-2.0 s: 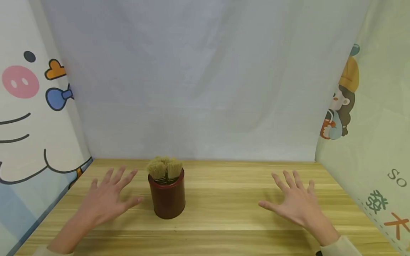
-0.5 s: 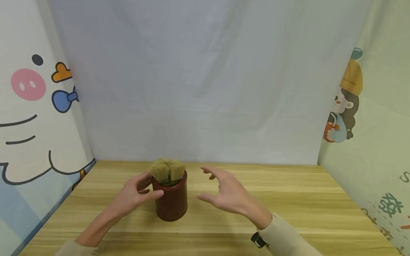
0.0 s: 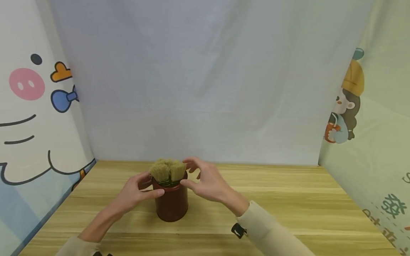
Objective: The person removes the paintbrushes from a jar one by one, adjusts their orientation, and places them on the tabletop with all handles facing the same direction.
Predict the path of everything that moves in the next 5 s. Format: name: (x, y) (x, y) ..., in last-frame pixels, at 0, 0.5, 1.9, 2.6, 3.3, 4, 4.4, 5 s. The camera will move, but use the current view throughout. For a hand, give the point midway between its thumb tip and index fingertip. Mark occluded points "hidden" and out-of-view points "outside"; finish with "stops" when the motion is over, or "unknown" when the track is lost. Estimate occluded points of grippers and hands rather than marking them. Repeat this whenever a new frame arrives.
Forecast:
yellow-handled paintbrush: (177, 175) (174, 176) (170, 177) (172, 177) (172, 162) (185, 144) (197, 147) (207, 166)
right hand: (181, 169) (175, 171) (172, 170) (173, 164) (174, 143) (188, 125) (199, 129) (208, 146)

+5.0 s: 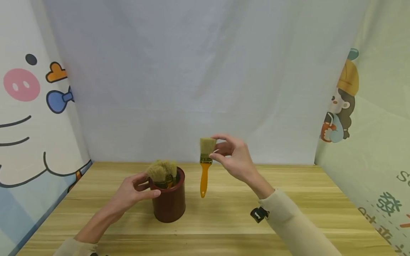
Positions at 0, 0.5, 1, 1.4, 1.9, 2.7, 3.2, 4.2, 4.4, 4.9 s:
yellow-handled paintbrush: (206, 166) (207, 183) (204, 192) (203, 196) (200, 201) (199, 203) stops
right hand: (207, 146) (208, 162) (208, 170) (207, 173) (204, 180) (202, 184) (203, 185) (204, 179) (202, 178) (198, 180)

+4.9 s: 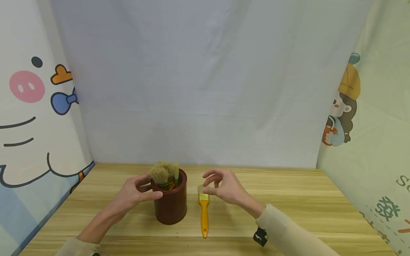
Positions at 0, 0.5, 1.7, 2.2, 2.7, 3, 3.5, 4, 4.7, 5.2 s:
yellow-handled paintbrush: hidden hidden (160, 176) (161, 177) (165, 178) (167, 176) (169, 176) (174, 167) (185, 150) (198, 156)
right hand: (200, 182) (189, 180) (164, 176) (164, 176) (167, 174) (169, 171) (170, 163) (175, 148) (188, 131) (201, 136)

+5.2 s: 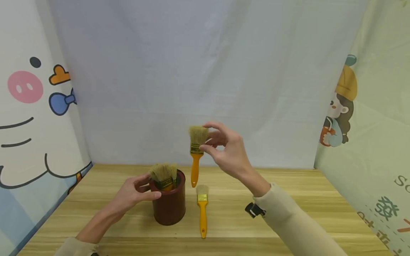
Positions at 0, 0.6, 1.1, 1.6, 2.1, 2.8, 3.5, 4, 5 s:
yellow-handled paintbrush: (197, 156) (208, 170) (212, 180) (219, 188) (221, 195) (221, 201) (219, 205) stops
right hand: (199, 137) (208, 150) (211, 161) (217, 168) (220, 172) (219, 177) (217, 183) (216, 184) (216, 187)

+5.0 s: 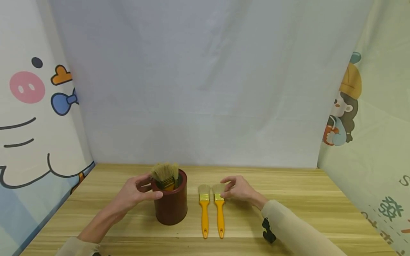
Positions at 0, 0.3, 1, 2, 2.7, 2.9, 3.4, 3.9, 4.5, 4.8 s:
right hand: (218, 187) (218, 186) (218, 187) (211, 183) (184, 179) (174, 179) (168, 176) (165, 177) (163, 176) (161, 175)

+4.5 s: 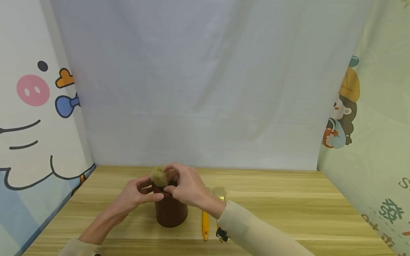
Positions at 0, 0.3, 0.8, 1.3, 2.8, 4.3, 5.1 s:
yellow-handled paintbrush: (161, 179) (162, 179) (165, 178) (172, 176) (218, 168) (236, 204) (235, 209)
right hand: (164, 177) (162, 176) (166, 171) (171, 161) (218, 147) (234, 180) (232, 188)

